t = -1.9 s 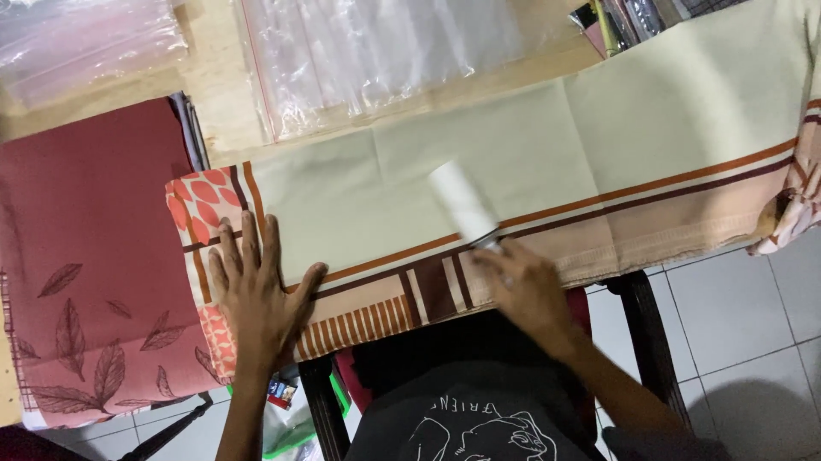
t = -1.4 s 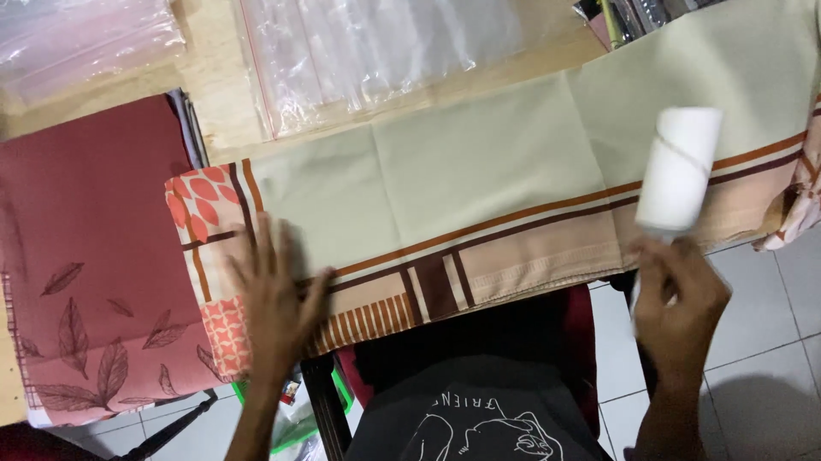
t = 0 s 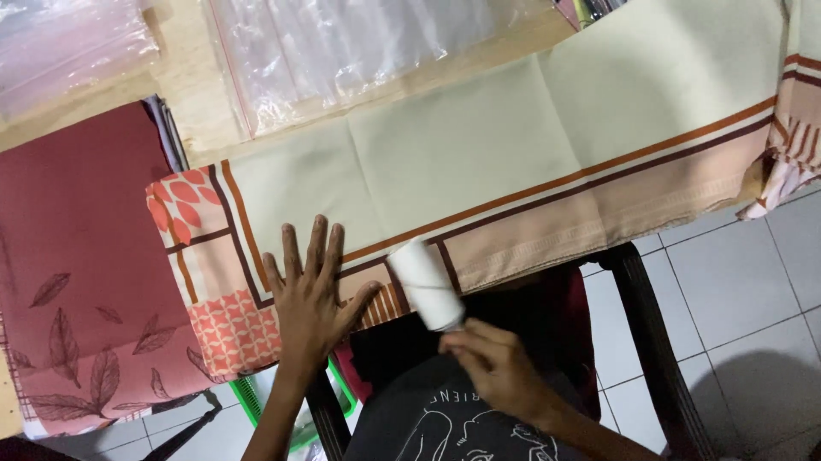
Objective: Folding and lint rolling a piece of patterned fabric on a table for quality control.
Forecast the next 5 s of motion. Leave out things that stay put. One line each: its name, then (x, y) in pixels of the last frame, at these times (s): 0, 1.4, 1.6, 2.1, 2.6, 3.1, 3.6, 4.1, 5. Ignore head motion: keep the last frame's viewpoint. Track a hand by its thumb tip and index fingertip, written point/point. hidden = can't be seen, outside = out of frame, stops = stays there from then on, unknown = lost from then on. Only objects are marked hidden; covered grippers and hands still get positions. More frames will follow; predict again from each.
white lint roller: (431, 295) (361, 198) (336, 141) (275, 170) (198, 148) (205, 210) (251, 169) (304, 165) (478, 102)
left hand: (381, 287)/(339, 224) (440, 316)/(448, 269) (446, 327)/(448, 270) (370, 306)/(352, 253) (359, 323)/(341, 264) (117, 202)/(98, 161) (187, 188)/(155, 157) (220, 193)/(186, 154) (247, 205)/(209, 171)
right hand: (452, 350)/(441, 352) (399, 192)/(395, 176) (371, 141)/(371, 122) (336, 175)/(310, 152) (252, 158)/(242, 142) (250, 252)/(241, 253) (291, 214)/(283, 216) (346, 236)/(326, 236) (482, 182)/(467, 174)

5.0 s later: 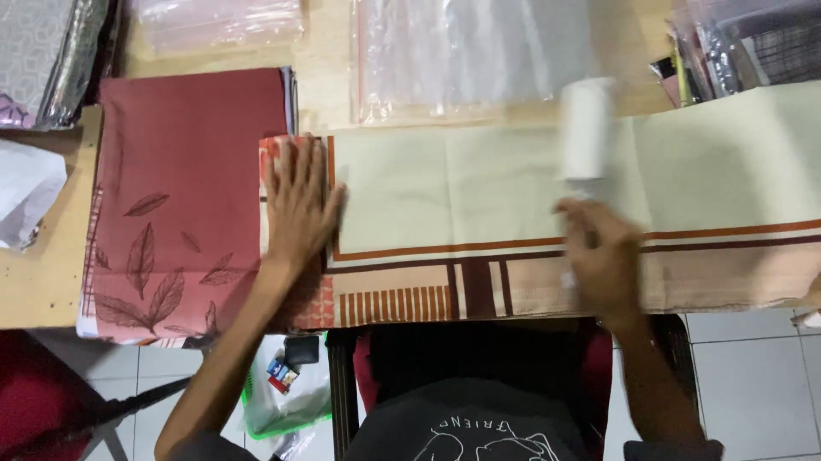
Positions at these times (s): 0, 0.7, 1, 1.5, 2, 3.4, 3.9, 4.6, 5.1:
white lint roller: (586, 145) (625, 150) (524, 152) (307, 265) (362, 305) (766, 313) (474, 213) (470, 246) (470, 314)
left hand: (344, 181)/(320, 143) (370, 198)/(351, 148) (300, 181)/(314, 160) (295, 182)/(312, 155) (267, 226)/(290, 195) (424, 319)/(409, 317) unknown
right hand: (568, 217)/(556, 205) (618, 200)/(607, 195) (541, 205)/(560, 173) (358, 266)/(340, 251) (378, 365)/(370, 346) (741, 369)/(704, 355) (522, 240)/(520, 221) (514, 256)/(507, 236) (517, 327)/(509, 297)

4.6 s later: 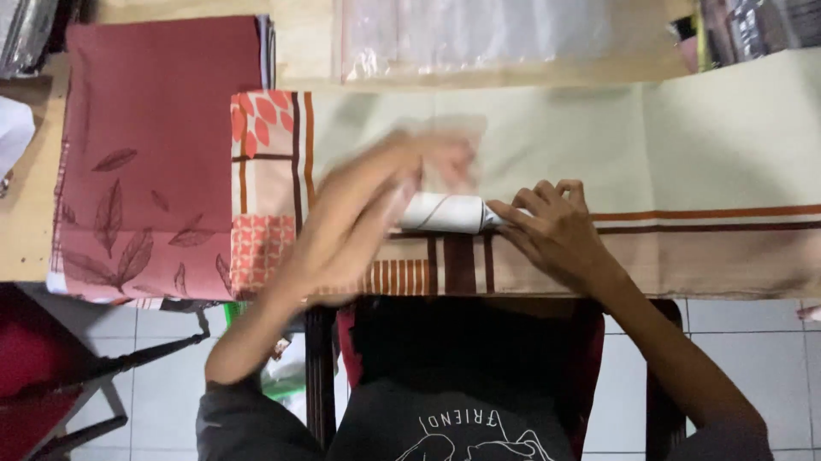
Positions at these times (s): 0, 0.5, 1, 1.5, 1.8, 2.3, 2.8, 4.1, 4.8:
white lint roller: (452, 214) (447, 285) (471, 264) (686, 264) (492, 265) (687, 255) (469, 138) (731, 98) (601, 177)
left hand: (427, 179)/(484, 133) (445, 129)/(459, 88) (428, 220)/(430, 163) (399, 215)/(380, 149) (386, 232)/(358, 166) (359, 222)/(325, 166) (433, 160)/(429, 104) (460, 159)/(458, 104) (412, 201)/(399, 145)
right hand: (497, 226)/(490, 205) (496, 301)/(489, 270) (492, 327)/(478, 329) (658, 330)/(640, 325) (510, 339)/(494, 330) (646, 341)/(656, 312) (493, 201)/(474, 187) (702, 160)/(685, 156) (586, 235)/(586, 223)

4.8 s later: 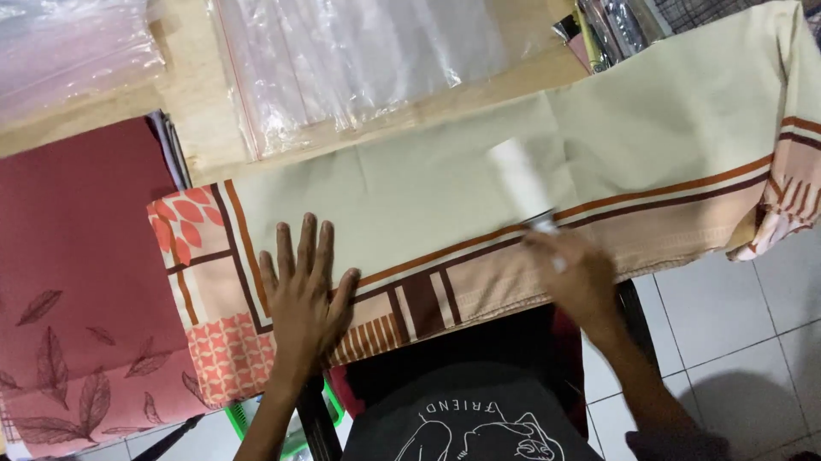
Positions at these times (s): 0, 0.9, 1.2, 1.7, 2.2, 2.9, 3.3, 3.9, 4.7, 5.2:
white lint roller: (527, 191) (437, 287) (578, 219) (437, 309) (665, 271) (802, 232) outside (689, 264) (594, 211) (391, 195)
cream and peach patterned fabric: (500, 205) (500, 205) (500, 205) (500, 205) (500, 205) (532, 194) (542, 199) (511, 200) (510, 211) (510, 211)
left hand: (357, 271)/(328, 221) (337, 288)/(311, 244) (336, 290)/(308, 246) (361, 297)/(329, 245) (346, 277)/(318, 230) (611, 82)/(595, 74) (639, 72)/(625, 77) (594, 293)/(601, 256) (468, 292)/(488, 252) (430, 356)/(433, 299)
right hand: (528, 248)/(525, 236) (463, 345)/(449, 336) (584, 282)/(574, 269) (472, 364)/(458, 360) (626, 320)/(661, 315) (714, 239)/(712, 255) (745, 259)/(730, 282) (617, 279)/(630, 298) (607, 251)/(601, 262) (435, 205)/(433, 185)

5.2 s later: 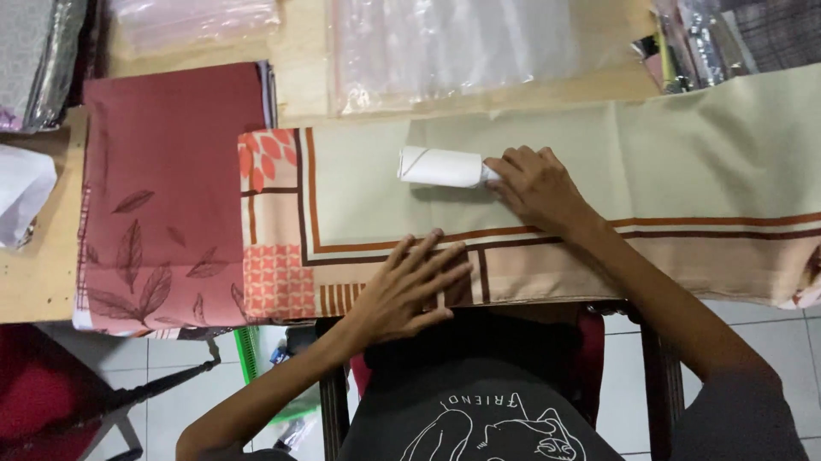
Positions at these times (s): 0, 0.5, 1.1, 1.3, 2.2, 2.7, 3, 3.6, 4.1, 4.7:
white lint roller: (450, 169) (468, 197) (568, 244) (567, 196) (591, 253) (597, 336) (523, 216) (490, 319) (233, 121) (195, 115)
cream and peach patterned fabric: (564, 205) (564, 205) (564, 205) (564, 205) (564, 205) (564, 205) (564, 205) (564, 205) (564, 205) (540, 199)
left hand: (457, 318)/(471, 267) (420, 141)/(443, 127) (512, 128)/(524, 121) (607, 151)/(633, 135) (604, 162)/(635, 142) (594, 152)/(622, 133) (500, 156)/(519, 133) (466, 163)/(478, 123) (267, 277)/(231, 274) (274, 283)/(253, 291)
right hand: (489, 185)/(491, 169) (507, 204)/(505, 190) (615, 249)/(613, 234) (610, 211)/(609, 193) (635, 260)/(637, 245) (644, 338)/(638, 319) (565, 230)/(573, 215) (540, 302)/(526, 281) (287, 145)/(305, 140) (260, 133)/(267, 118)

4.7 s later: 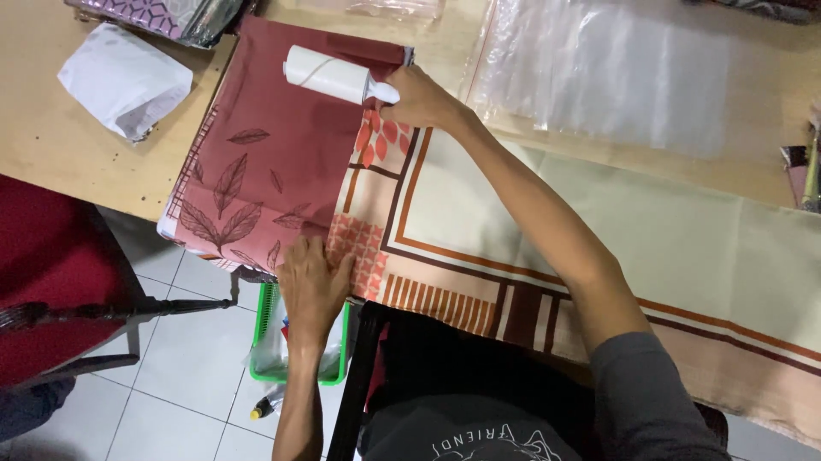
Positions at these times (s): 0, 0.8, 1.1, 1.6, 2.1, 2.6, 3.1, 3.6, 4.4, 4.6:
white lint roller: (337, 78) (536, 50) (678, 94) (676, 113) (706, 107) (669, 125) (673, 123) (712, 142) (479, 392) (480, 399)
cream and peach patterned fabric: (629, 266) (643, 280) (681, 278) (672, 275) (691, 280) (683, 278) stops
left hand: (349, 256)/(327, 257) (505, 315)/(535, 296) (608, 333)/(645, 330) (671, 345)/(664, 349) (677, 364)/(686, 361) (611, 349)/(668, 351) (531, 335)/(547, 324) (560, 191)/(570, 163) (563, 148)/(534, 154) (564, 137)/(526, 146)
right hand: (384, 113)/(398, 102) (546, 110)/(541, 113) (674, 153)/(656, 165) (665, 172)/(675, 167) (701, 164)/(706, 158) (667, 171)/(687, 170) (668, 169)/(681, 171) (674, 175)/(690, 184) (496, 415)/(496, 406) (484, 414)/(492, 404)

